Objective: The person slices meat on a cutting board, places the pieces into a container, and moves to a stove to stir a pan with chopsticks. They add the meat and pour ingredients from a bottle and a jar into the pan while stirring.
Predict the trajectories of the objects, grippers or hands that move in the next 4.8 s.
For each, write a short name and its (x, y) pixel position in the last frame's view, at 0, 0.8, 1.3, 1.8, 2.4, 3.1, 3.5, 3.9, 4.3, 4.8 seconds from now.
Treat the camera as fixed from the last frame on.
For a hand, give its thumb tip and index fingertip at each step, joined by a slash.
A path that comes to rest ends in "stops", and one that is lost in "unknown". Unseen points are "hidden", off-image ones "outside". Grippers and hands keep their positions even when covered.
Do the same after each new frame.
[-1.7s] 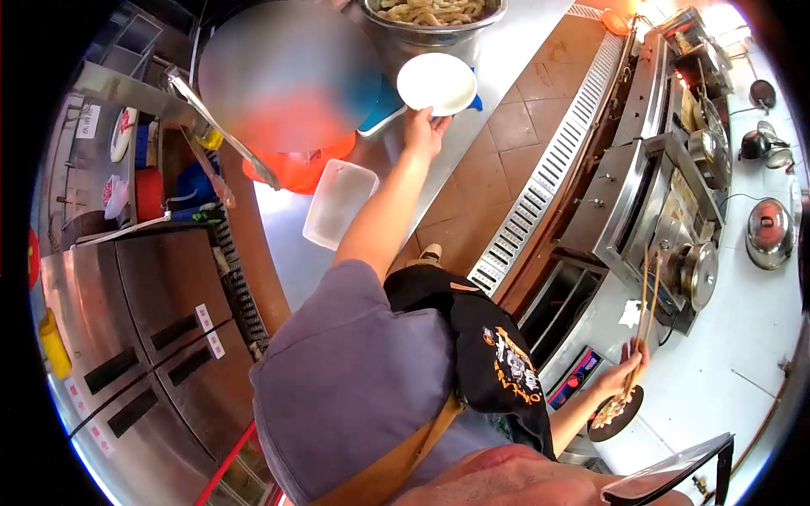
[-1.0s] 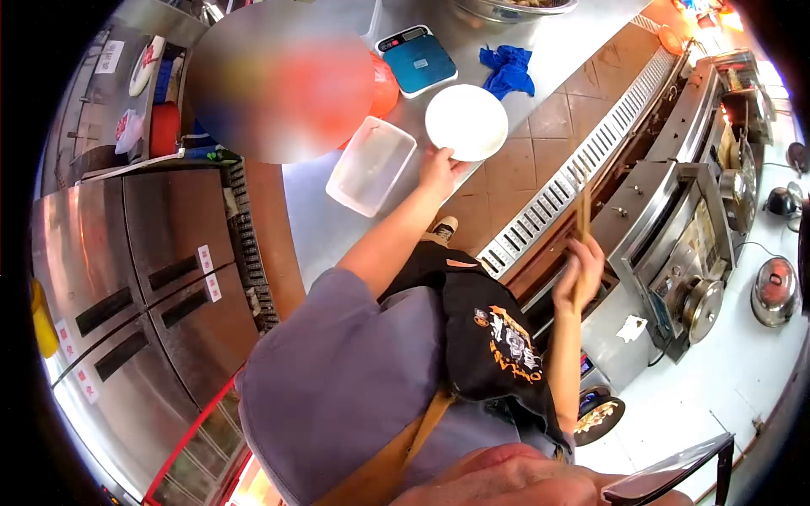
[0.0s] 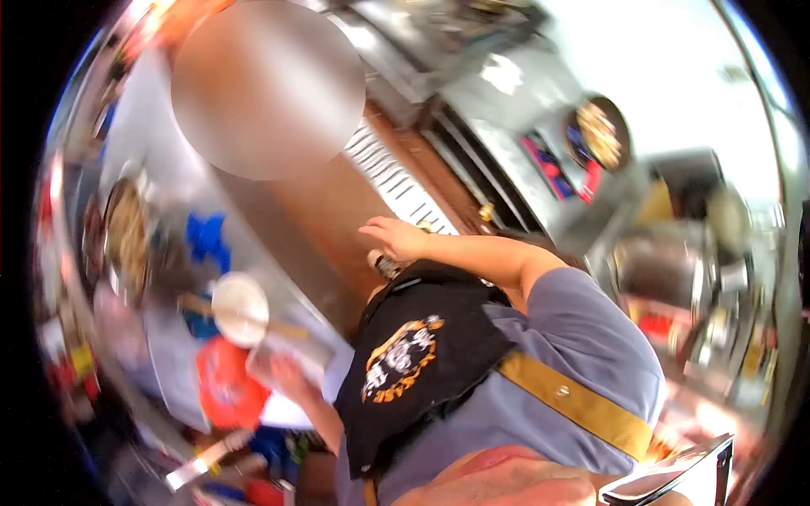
sauce bottle with red handle: hidden (669, 312) (669, 312) (674, 309) (713, 356) (642, 187) (594, 101) (591, 91) (596, 90) (602, 91)
red bottle cap: hidden (695, 318) (695, 318) (694, 315) (728, 356) (685, 346) hidden hidden hidden hidden
left hand: (283, 358)/(280, 351) (482, 244)/(479, 237) (615, 330)/(615, 324) (676, 327)/(676, 318) (712, 363)/(712, 357) (670, 199)/(661, 189) (625, 128)/(616, 116) (621, 124)/(613, 112) (622, 124)/(616, 112) (627, 125)/(621, 112)
right hand: (390, 245)/(366, 230) (624, 355)/(620, 352) (713, 349)/(711, 347) (692, 314)/(692, 314) (726, 354)/(725, 353) (681, 350)/(683, 341) (592, 381)/(589, 378) (551, 399)/(545, 399) stops

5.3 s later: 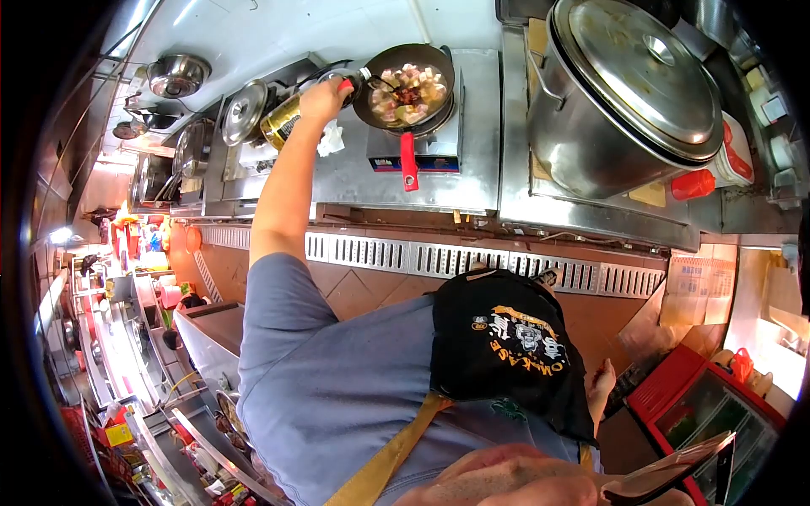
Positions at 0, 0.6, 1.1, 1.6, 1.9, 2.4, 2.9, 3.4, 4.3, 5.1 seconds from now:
sauce bottle with red handle: (308, 109) (341, 109) (631, 258) (740, 276) (759, 151) (694, 113) (693, 113) (693, 113) (693, 113) hidden
red bottle cap: hidden hidden (688, 248) (781, 277) (773, 122) (700, 94) (723, 106) (723, 106) (723, 106) hidden
small jar of white seasoning: (780, 147) (780, 147) (780, 147) (780, 147) (780, 147) (780, 147) (782, 147) (777, 152) (669, 240) (564, 230)
glass jar lid: (791, 153) (791, 153) (791, 153) (791, 153) (791, 153) (791, 153) (788, 147) (784, 153) (713, 227) hidden
long metal spoon: hidden hidden hidden hidden hidden hidden hidden hidden (684, 206) (596, 231)
left hand: (352, 89)/(339, 88) (340, 78)/(333, 82) (623, 258)/(622, 250) (746, 267)/(743, 257) (765, 155)/(762, 154) (705, 126)/(693, 121) (782, 164)/(779, 123) (776, 170)/(771, 124) (672, 260)/(660, 217) (575, 255)/(546, 208)
right hand: (609, 360)/(602, 362) (619, 322)/(616, 318) (687, 263)/(692, 237) (778, 284)/(782, 276) unknown

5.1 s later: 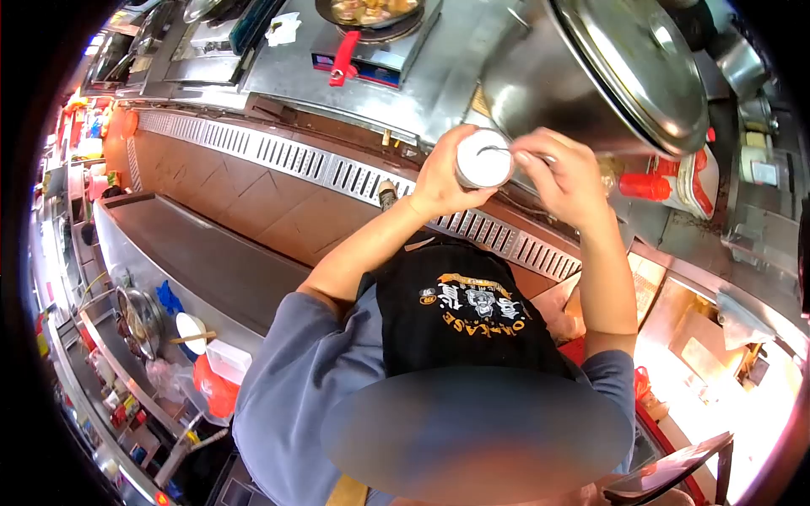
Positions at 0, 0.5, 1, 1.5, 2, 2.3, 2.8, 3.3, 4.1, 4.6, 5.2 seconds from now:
small jar of white seasoning: (483, 159) (376, 70) (360, 61) (347, 54) (335, 46) (307, 65) (286, 65) (292, 45) (310, 43) (297, 45) (339, 82)
long metal spoon: (516, 152) (369, 49) (329, 30) (360, 28) outside outside outside (280, 3) (294, 18) outside (480, 40)
left hand: (490, 191)/(470, 128) (378, 96)/(361, 41) unknown
right hand: (521, 156)/(518, 150) (402, 53)/(399, 58) (369, 19)/(365, 28) (408, 14)/(399, 23) outside outside outside outside outside/(332, 11) outside (407, 18)/(408, 20)

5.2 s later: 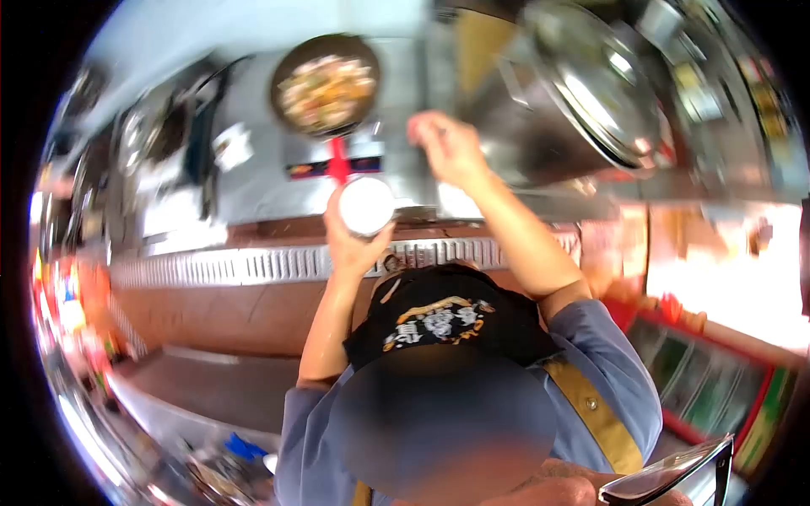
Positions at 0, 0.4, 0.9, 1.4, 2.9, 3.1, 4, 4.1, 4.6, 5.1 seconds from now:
long wooden chopsticks: (288, 475) (288, 475) (288, 475) (288, 475) (288, 475) (288, 475) (311, 486) (333, 490) (360, 487) (360, 487)
small jar of white seasoning: (366, 206) (519, 225) (603, 216) (659, 184) (702, 128) hidden hidden hidden hidden hidden
glass jar lid: hidden (594, 182) (653, 221) (694, 201) (707, 125) hidden hidden hidden hidden hidden
long metal spoon: (491, 135) (563, 171) (617, 206) hidden hidden hidden hidden hidden hidden hidden
left hand: (387, 225)/(340, 191) (529, 248)/(519, 200) (612, 238)/(610, 200) (668, 208)/(668, 168) (471, 323)/(466, 319) (421, 407)/(420, 404) (324, 469)/(326, 467) (347, 475)/(349, 471) (395, 483)/(393, 469) (522, 466)/(523, 466)
right hand: (423, 130)/(418, 128) (594, 186)/(596, 185) (642, 220)/(639, 209) (692, 207)/(692, 197) (693, 132)/(695, 121) (666, 200)/(663, 195) (513, 352)/(509, 344) (499, 362)/(494, 354) (380, 461)/(377, 456) (277, 438)/(274, 432)

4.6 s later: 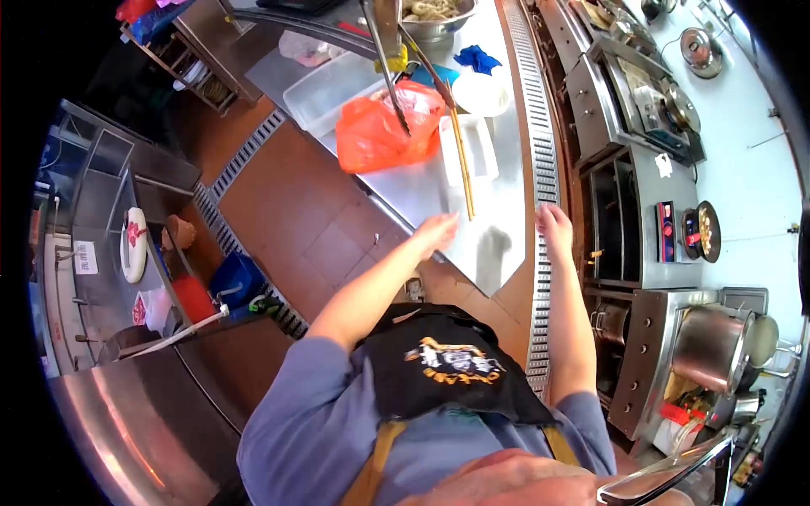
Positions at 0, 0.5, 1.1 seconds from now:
left hand: (454, 217)/(452, 223) (305, 409)/(302, 410) (196, 250)/(199, 251)
right hand: (543, 211)/(538, 210) (502, 106)/(503, 107) (337, 170)/(340, 169)

